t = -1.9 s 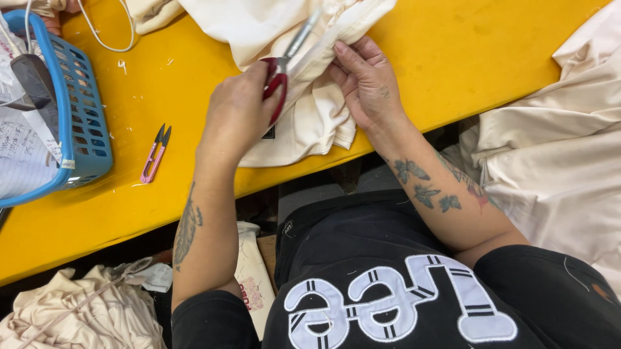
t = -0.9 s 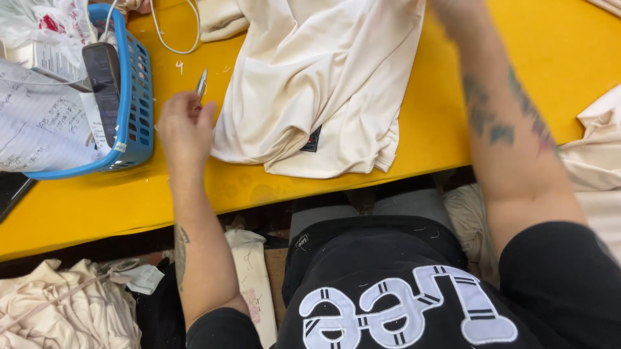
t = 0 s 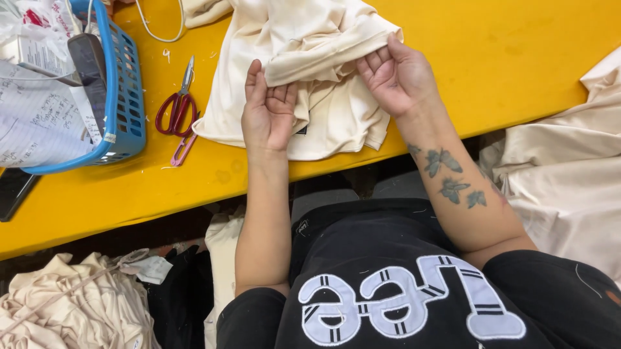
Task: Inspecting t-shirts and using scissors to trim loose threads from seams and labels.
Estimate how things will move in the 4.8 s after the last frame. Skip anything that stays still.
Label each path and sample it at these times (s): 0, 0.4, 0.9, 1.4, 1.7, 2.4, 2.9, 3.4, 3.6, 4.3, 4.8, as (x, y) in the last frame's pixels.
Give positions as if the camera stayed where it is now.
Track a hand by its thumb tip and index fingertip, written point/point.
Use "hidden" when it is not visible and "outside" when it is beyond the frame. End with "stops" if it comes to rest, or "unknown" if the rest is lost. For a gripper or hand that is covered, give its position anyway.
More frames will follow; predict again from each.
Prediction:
red-handled scissors: (181, 97) (181, 97) (181, 97) (184, 93) (183, 89) (291, 84) (290, 96) (292, 93) stops
cream t-shirt: (301, 68) (301, 68) (301, 70) (297, 84) (303, 81) (313, 77) (311, 76) stops
left hand: (260, 75)/(256, 65) (269, 85)/(261, 68) (272, 93)/(263, 75) (185, 110)/(170, 102) (188, 110)/(182, 110) (288, 108)/(283, 86) (278, 125)/(277, 96) stops
right hand: (391, 35)/(377, 25) (370, 52)/(359, 50) (362, 51)/(355, 46) (344, 64)/(346, 53) (330, 82)/(350, 43) (337, 66)/(335, 58) (332, 71)/(332, 61) (333, 73)/(330, 60) (332, 72)/(329, 59) (338, 68)/(345, 47) (335, 71)/(343, 49)

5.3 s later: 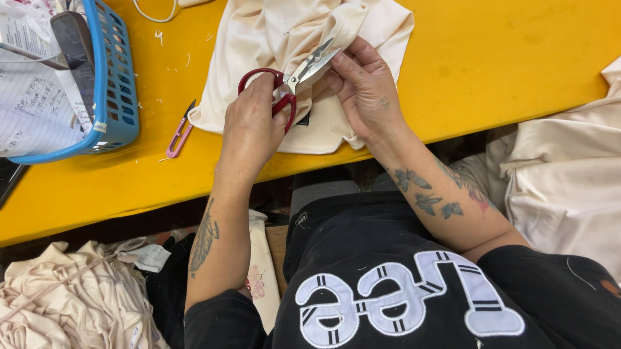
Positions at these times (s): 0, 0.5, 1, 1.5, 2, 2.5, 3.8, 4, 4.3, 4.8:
red-handled scissors: (290, 83) (291, 84) (290, 86) (289, 88) (291, 87) (290, 89) (282, 81) (276, 85) (276, 96) (285, 84)
left hand: (277, 113)/(275, 88) (284, 112)/(277, 93) (283, 112)/(276, 97) (283, 113)/(276, 100) (281, 116)/(277, 99) (279, 116)/(272, 105) (283, 103)/(278, 92) (279, 106)/(273, 88) (268, 126)/(261, 92) (269, 114)/(264, 81)
right hand: (334, 57)/(335, 35) (327, 61)/(329, 37) (326, 62)/(330, 40) (330, 57)/(329, 35) (327, 62)/(327, 38) (342, 43)/(333, 43) (327, 52)/(329, 26) (336, 42)/(335, 27) (354, 30)/(353, 25) (351, 42)/(350, 37)

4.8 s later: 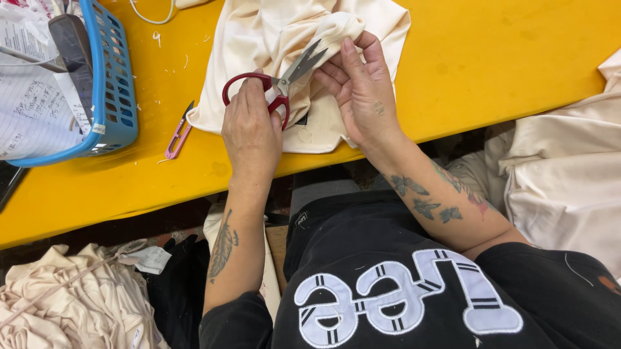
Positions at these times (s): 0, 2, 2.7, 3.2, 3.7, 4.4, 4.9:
red-handled scissors: (281, 85) (169, 92) stops
cream t-shirt: (304, 62) (405, 44) (422, 38) (403, 51) (413, 44) (418, 41) (395, 53)
left hand: (266, 116)/(261, 83) (247, 5)/(242, 1) (298, 17)/outside (306, 11)/(302, 13) (323, 41)/(327, 28) (292, 88)/(280, 71) (173, 114)/(155, 105)
right hand: (345, 43)/(345, 38) outside outside outside unknown

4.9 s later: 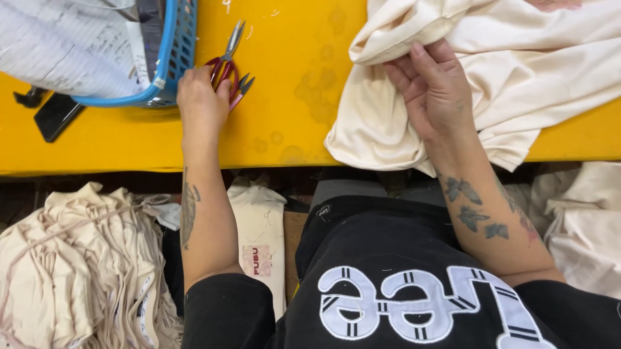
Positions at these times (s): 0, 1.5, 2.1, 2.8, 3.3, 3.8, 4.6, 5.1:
red-handled scissors: (226, 60) (357, 63) (357, 61) (355, 61) (351, 61) (352, 59) (360, 57) (363, 59)
cream t-shirt: (461, 63) (486, 61) (488, 62) stops
left hand: (222, 81)/(208, 69) (332, 90)/(335, 65) (328, 87)/(335, 64) (326, 88)/(333, 64) (323, 84)/(329, 65) (329, 86)/(338, 58) (334, 87)/(344, 59) (348, 82)/(350, 57)
right hand: (410, 50)/(413, 23) (402, 53)/(405, 35) (405, 52)/(407, 32) (402, 53)/(404, 33) (429, 34)/(431, 13) (417, 39)/(421, 18) (423, 36)/(432, 14) (414, 41)/(423, 17)

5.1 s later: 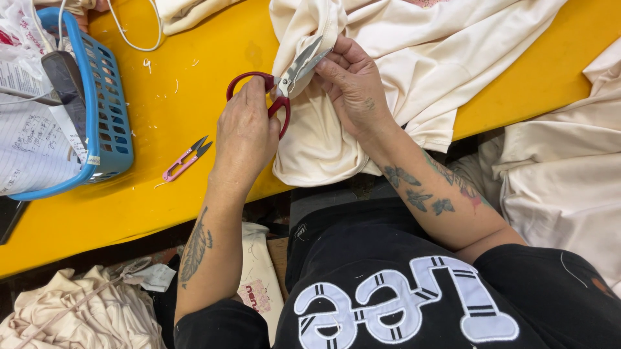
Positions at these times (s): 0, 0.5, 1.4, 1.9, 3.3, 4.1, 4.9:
red-handled scissors: (281, 87) (279, 90) (268, 94) stops
left hand: (273, 112)/(267, 90) (272, 119)/(268, 94) (258, 131)/(257, 101) (256, 129)/(256, 105) (268, 126)/(262, 104) (269, 122)/(262, 102) (272, 117)/(264, 99)
right hand: (317, 63)/(319, 40) (308, 68)/(306, 45) (303, 64)/(300, 42) (299, 67)/(297, 42) (288, 79)/(288, 37) (286, 83)/(286, 35) (284, 88)/(286, 35)

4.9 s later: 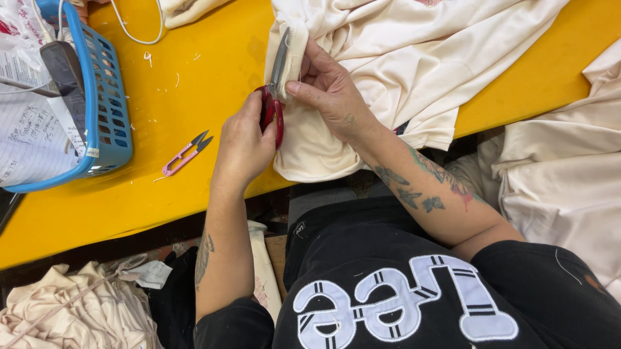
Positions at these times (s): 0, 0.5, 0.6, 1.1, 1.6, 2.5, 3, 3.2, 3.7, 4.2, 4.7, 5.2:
red-handled scissors: (272, 90) (259, 84) (248, 87) (235, 103) (236, 98) (234, 90) (230, 83) (196, 85) (169, 100) stops
cream t-shirt: (389, 65) (389, 66) (389, 66) (387, 66) (389, 69) (388, 70) (388, 71) (387, 70) (383, 65) (370, 68) (367, 62) (386, 56)
left hand: (276, 115)/(268, 97) (284, 89)/(262, 86) (270, 87)/(256, 87) (226, 134)/(222, 103) (208, 126)/(208, 85) (202, 107)/(204, 76) (221, 111)/(209, 78) (202, 104)/(184, 93) (266, 73)/(248, 47) (237, 65)/(230, 49) (175, 66)/(136, 21) (226, 59)/(226, 57)
right hand: (288, 85)/(292, 32) (289, 82)/(304, 23) (289, 82)/(307, 22) (312, 54)/(295, 40) (305, 63)/(282, 52) (300, 68)/(279, 47) (295, 75)/(275, 50) (302, 63)/(297, 60) (296, 87)/(298, 78) (359, 134)/(352, 131) (370, 175)/(333, 155) outside

